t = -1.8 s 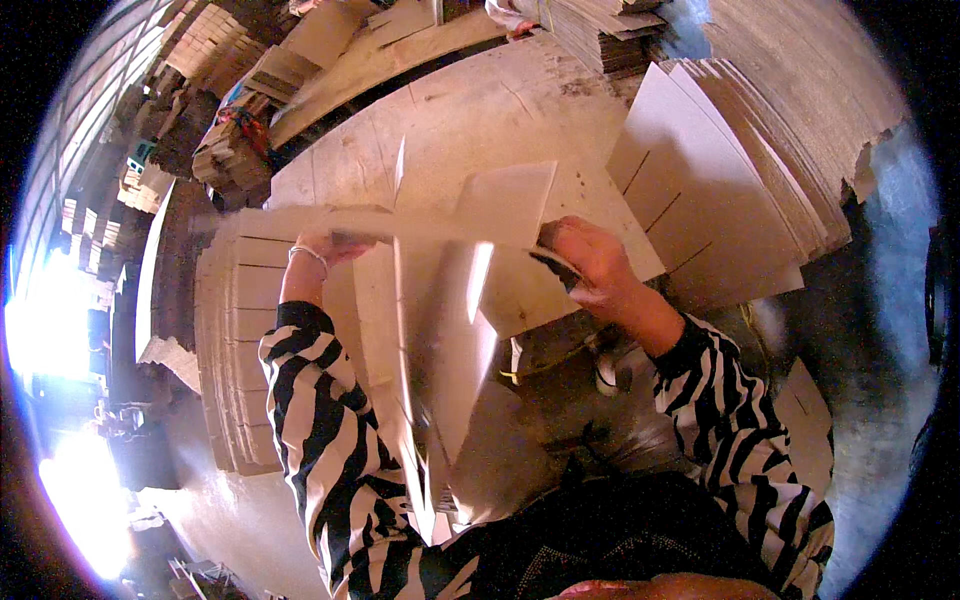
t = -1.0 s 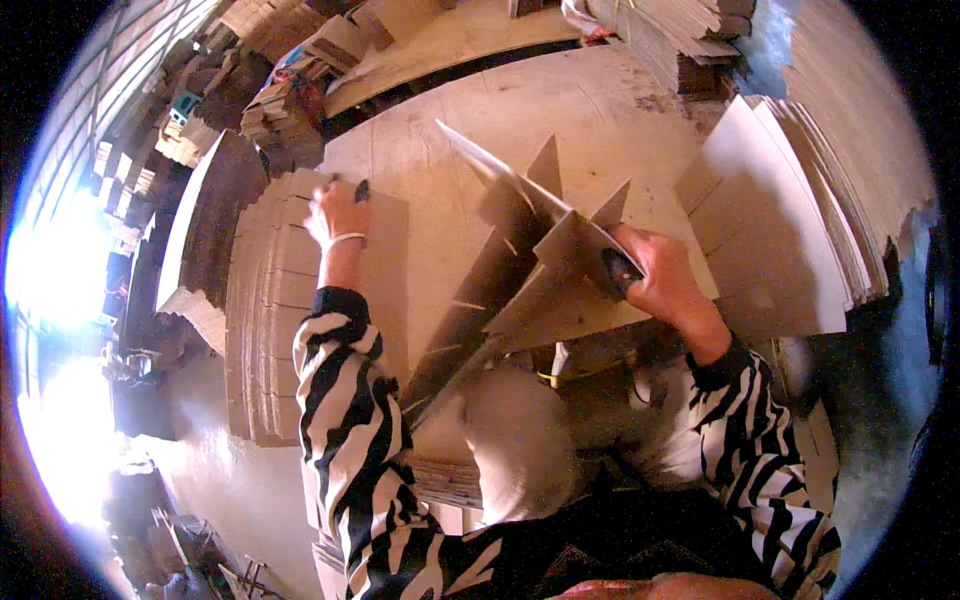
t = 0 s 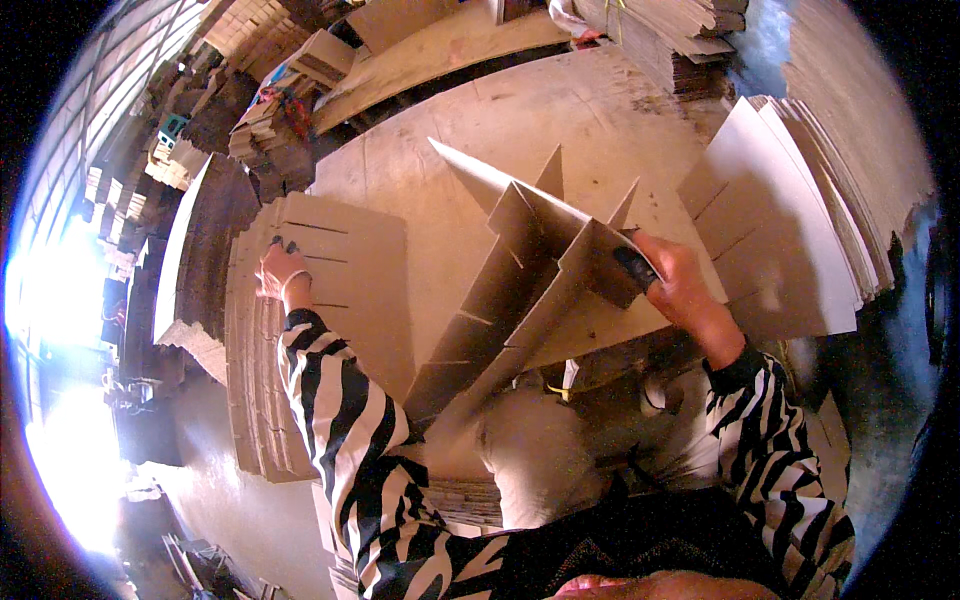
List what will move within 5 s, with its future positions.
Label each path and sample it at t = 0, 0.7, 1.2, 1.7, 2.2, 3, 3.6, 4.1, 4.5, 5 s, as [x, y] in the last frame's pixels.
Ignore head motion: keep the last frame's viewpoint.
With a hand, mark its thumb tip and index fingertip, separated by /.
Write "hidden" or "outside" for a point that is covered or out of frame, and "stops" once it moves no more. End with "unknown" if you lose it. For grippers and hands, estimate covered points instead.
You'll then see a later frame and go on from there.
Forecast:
cardboard divider grid: [518, 285] [528, 321] [538, 308] [542, 316] [538, 308] [523, 303] [477, 295] [512, 251] [521, 267] [427, 355]
long slotted cardboard sheet: [345, 292] [400, 298] [436, 308] [440, 297] [451, 294] [448, 297] [414, 310] [436, 273] [446, 315] [367, 395]
short slotted cardboard sheet: [762, 232] [762, 232] [762, 232] [762, 232] [762, 232] [762, 232] [762, 232] [740, 214] [783, 206] [550, 193]
left hand: [293, 251]/[282, 252] [348, 218]/[350, 220] [400, 218]/[419, 221] [399, 229]/[415, 229] [414, 209]/[432, 209] [408, 211]/[412, 200] [283, 420]/[266, 391] [383, 404]/[362, 370] [370, 361]/[376, 342] [363, 394]/[341, 381]
right hand: [640, 266]/[623, 244] [629, 267]/[625, 253] [649, 259]/[643, 241] [668, 270]/[655, 245] [669, 266]/[655, 239] [652, 271]/[638, 239] [605, 221]/[594, 199] [788, 253]/[815, 211] [866, 257]/[877, 216] [832, 221]/[813, 179]

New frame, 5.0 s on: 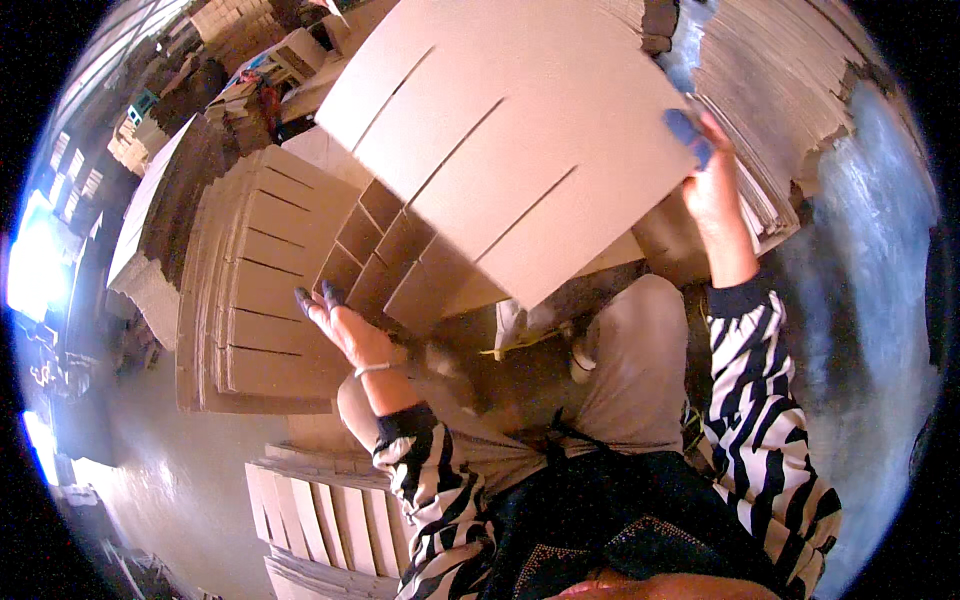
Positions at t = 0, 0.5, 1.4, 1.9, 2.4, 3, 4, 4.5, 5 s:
cardboard divider grid: [393, 258] [370, 270] [379, 285] [385, 259] [405, 255] [477, 183] [479, 184] [473, 179] [477, 187]
long slotted cardboard sheet: [353, 243] hidden hidden hidden hidden [405, 143] [434, 149] [415, 155] [429, 151]
short slotted cardboard sheet: [502, 142] [442, 161] [421, 173] [396, 186] [385, 189] [425, 193] [435, 205] [426, 234] [430, 267]
short slotted cardboard sheet: hidden [640, 168] [640, 168] [640, 168] [640, 168] [640, 168] [640, 168] [640, 168] [681, 175]
left hand: [334, 284]/[311, 281] [316, 243]/[300, 224] [316, 236]/[315, 216] [369, 309]/[348, 284] [417, 319]/[415, 299] [436, 306]/[436, 282] [366, 256]/[366, 241] [309, 264]/[296, 245] [372, 211]/[362, 196]
right hand: [698, 128]/[684, 109] [572, 111]/[560, 107] [527, 111]/[516, 98] [430, 127]/[415, 105] [430, 152]/[420, 133] [532, 240]/[517, 221] [564, 261]/[555, 253] [499, 275]/[488, 254] [712, 224]/[718, 183]

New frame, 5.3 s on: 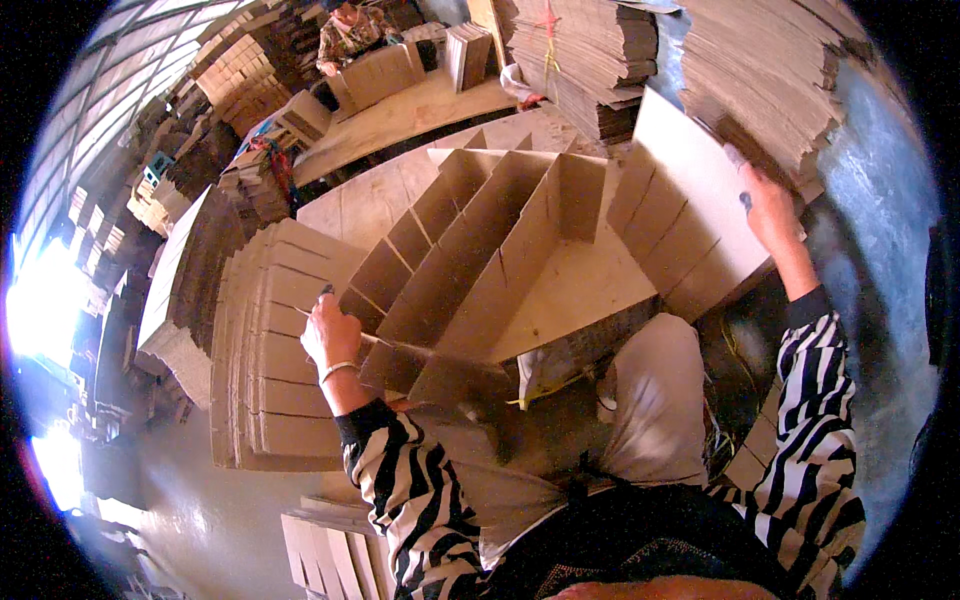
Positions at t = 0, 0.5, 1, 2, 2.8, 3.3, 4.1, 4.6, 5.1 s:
cardboard divider grid: [458, 270] [453, 288] [424, 318] [434, 370] [452, 321] [443, 327] [467, 271] [461, 287] [502, 252]
long slotted cardboard sheet: [405, 240] [408, 242] [381, 275] hidden hidden hidden hidden hidden hidden
short slotted cardboard sheet: [420, 360] [418, 357] [418, 366] [420, 353] [432, 348] [426, 356] [435, 336] hidden hidden
short slotted cardboard sheet: [693, 202] [508, 134] [446, 168] [400, 254] [361, 299] [353, 316] [319, 339] [420, 337] [442, 313]
short slotted cardboard sheet: hidden [663, 233] [663, 233] [663, 233] [663, 233] [663, 233] [663, 233] [663, 233] [607, 218]
left hand: [343, 315]/[336, 299] [344, 315]/[341, 288] [335, 328]/[328, 310] [338, 316]/[328, 303] [356, 310]/[346, 306] [357, 313]/[345, 298] [366, 303]/[356, 293] [368, 304]/[362, 299] [400, 274]/[394, 268]
right hand: [758, 192]/[748, 166] [598, 97]/[586, 73] [558, 113]/[545, 108] [448, 173]/[411, 129] [491, 260]/[449, 220] [507, 277]/[448, 230] [525, 314]/[474, 286] [744, 228]/[743, 190] unknown

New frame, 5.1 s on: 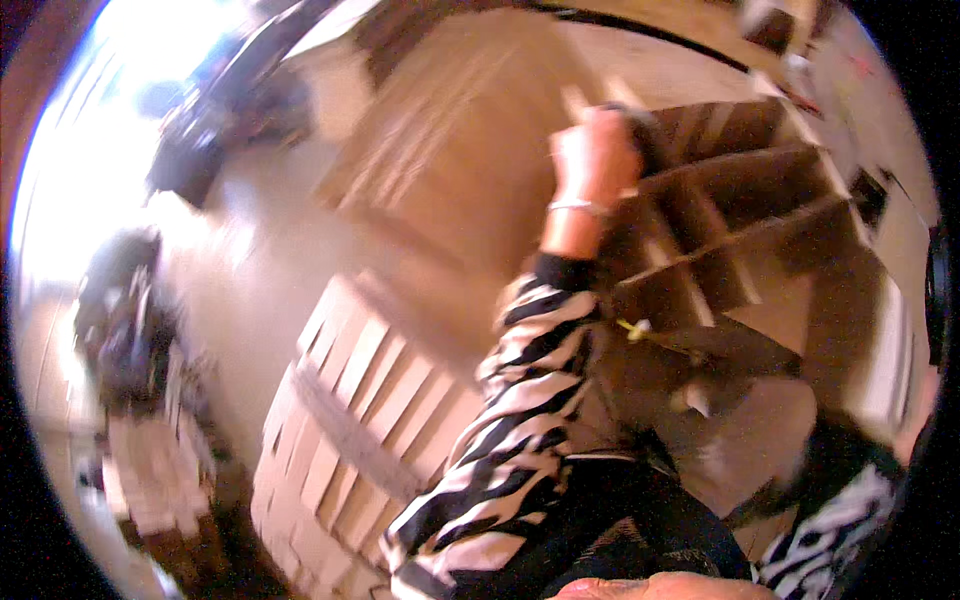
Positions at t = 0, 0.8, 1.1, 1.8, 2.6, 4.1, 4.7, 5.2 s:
cardboard divider grid: [720, 202] [613, 222] [621, 227] [670, 214] [655, 195] [680, 195] [659, 190] [644, 191]
short slotted cardboard sheet: hidden [571, 236] [575, 238] [590, 239] [578, 235] [554, 226] [541, 245] [538, 249]
short slotted cardboard sheet: [708, 225] [619, 209] [621, 212] [638, 206] [620, 200] [602, 206] [593, 217] [587, 219]
short slotted cardboard sheet: [829, 219] [742, 126] [744, 144] [727, 157] [717, 141] [647, 173] [623, 182] [619, 192]
short slotted cardboard sheet: hidden [851, 304] [851, 304] [851, 304] [851, 304] [898, 268] [853, 146] [813, 110]
short slotted cardboard sheet: hidden hidden hidden hidden hidden hidden [841, 206] [791, 148]
left hand: [616, 146]/[611, 137] [541, 156]/[541, 138] [531, 153]/[530, 134] [546, 153]/[546, 133] [539, 160]/[542, 139] [516, 150]/[518, 134] [503, 159]/[513, 144] [512, 156]/[526, 137]

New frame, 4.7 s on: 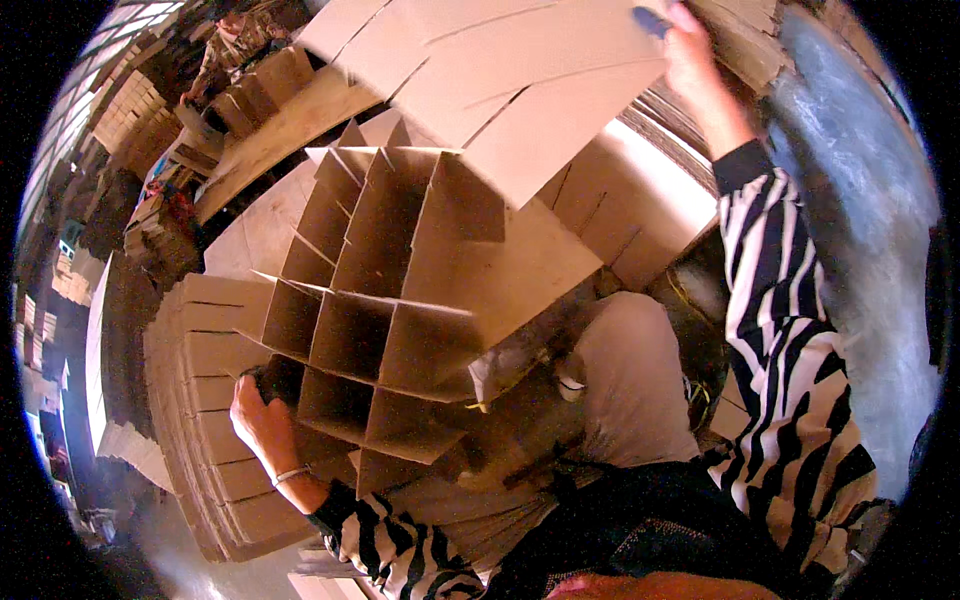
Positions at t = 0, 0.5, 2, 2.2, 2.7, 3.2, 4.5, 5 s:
cardboard divider grid: [375, 300] [364, 317] [369, 340] [368, 330] [368, 324] [366, 308] [416, 290] [416, 293]
short slotted cardboard sheet: [342, 438] [342, 446] [346, 428] [346, 427] [343, 434] [321, 440] hidden hidden
short slotted cardboard sheet: [353, 378] [349, 388] [355, 373] [356, 371] [351, 378] [333, 385] hidden hidden
short slotted cardboard sheet: [487, 60] [420, 83] [350, 235] [354, 264] [369, 263] [378, 250] [446, 243] [445, 270]
short slotted cardboard sheet: [502, 142] [417, 154] [417, 154] [417, 154] [417, 154] [436, 151] [409, 174] [413, 192]
left hand: [257, 411]/[252, 393] [259, 404]/[253, 380] [268, 396]/[259, 382] [268, 390]/[259, 378] [263, 399]/[256, 385] [255, 402]/[248, 382] [322, 301]/[334, 245] [358, 308]/[379, 260]
right hand: [618, 19]/outside [532, 51]/[521, 38] [484, 218]/[428, 178] [489, 254]/[436, 224] [485, 256]/[429, 237] [543, 100]/[526, 128] [481, 193]/[484, 188] [484, 214]/[492, 210]

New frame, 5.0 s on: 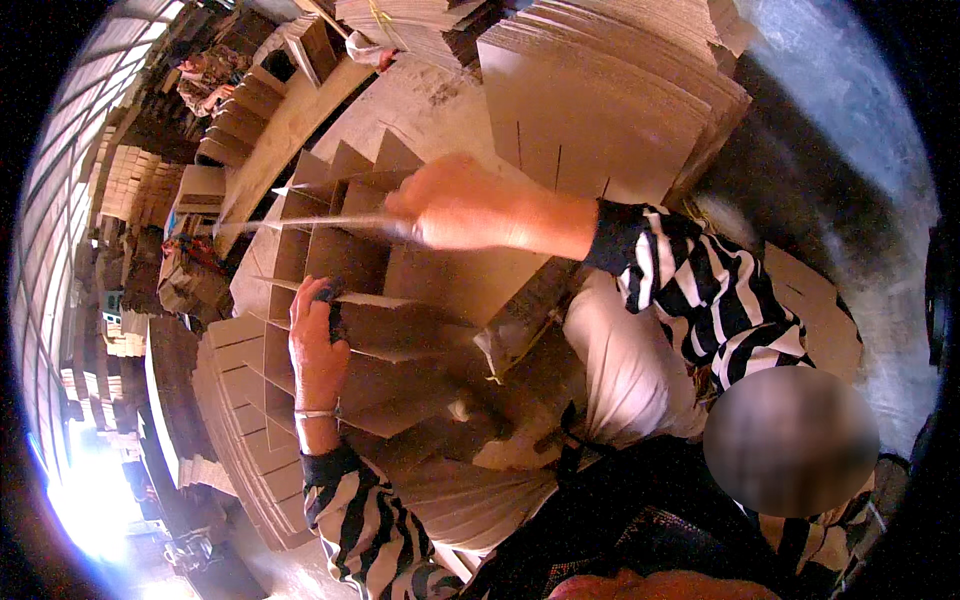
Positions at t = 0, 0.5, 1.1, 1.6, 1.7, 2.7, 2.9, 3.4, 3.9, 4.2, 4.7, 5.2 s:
cardboard divider grid: [375, 307] [374, 311] [378, 315] [374, 335] [374, 326] [370, 321] [386, 308] [366, 307] [357, 315] [395, 302] [294, 508] [463, 562]
short slotted cardboard sheet: [367, 300] [366, 294] [377, 298] [362, 294] [371, 298] hidden hidden [347, 296] [350, 280] hidden hidden hidden
short slotted cardboard sheet: [338, 223] [334, 212] [346, 207] [346, 207] [322, 208] [326, 211] [342, 204] [362, 212] [368, 204] hidden hidden hidden
left hand: [326, 334]/[332, 289] [325, 328]/[333, 288] [347, 322]/[343, 288] [342, 317]/[338, 287] [343, 295]/[339, 288] [363, 298]/[355, 293] [364, 296]/[356, 290] [280, 296]/[278, 268] [259, 415]/[259, 408] [401, 327]/[386, 315] [272, 571]/[266, 558] outside
right hand: [404, 226]/[415, 217] [431, 220]/[437, 211] [424, 279]/[406, 273] [341, 286]/[310, 279] [358, 223]/[312, 205] [423, 239]/[386, 229] [429, 211]/[379, 202] [453, 229]/[413, 219] [460, 167]/[456, 171] [419, 230]/[411, 234] [677, 131]/[661, 89] [654, 103]/[632, 66]

